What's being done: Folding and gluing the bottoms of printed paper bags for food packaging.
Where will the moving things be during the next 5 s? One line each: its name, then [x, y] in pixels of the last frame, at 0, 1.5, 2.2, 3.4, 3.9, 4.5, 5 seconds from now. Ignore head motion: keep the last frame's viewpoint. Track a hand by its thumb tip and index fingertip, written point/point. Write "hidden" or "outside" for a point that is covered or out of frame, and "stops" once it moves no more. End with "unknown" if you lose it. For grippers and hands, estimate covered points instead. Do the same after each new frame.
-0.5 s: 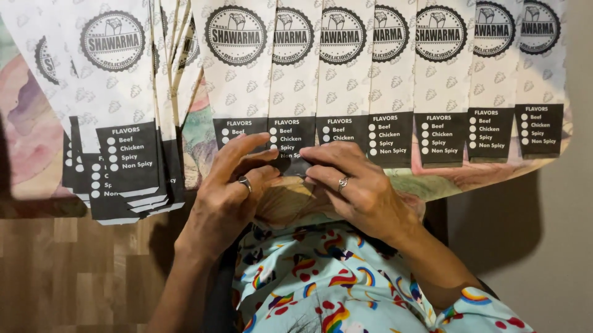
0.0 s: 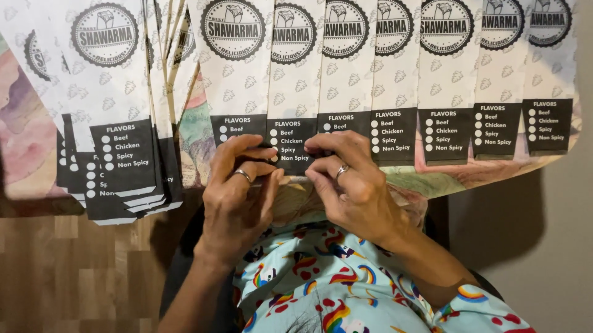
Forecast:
white and black printed shawarma paper bag: [236, 79] [236, 79] [234, 77] [237, 77] [237, 77] [231, 75] [221, 67]
left hand: [278, 168]/[273, 171] [221, 184]/[219, 162] [207, 176]/[218, 171] [220, 162]/[207, 165] [208, 164]/[207, 148] [228, 162]/[209, 148] [330, 221]/[335, 219]
right hand: [310, 167]/[314, 172] [265, 186]/[259, 166] [250, 180]/[248, 169] [247, 164]/[243, 159] [246, 163]/[245, 158] [262, 162]/[253, 160] [366, 234]/[359, 222]

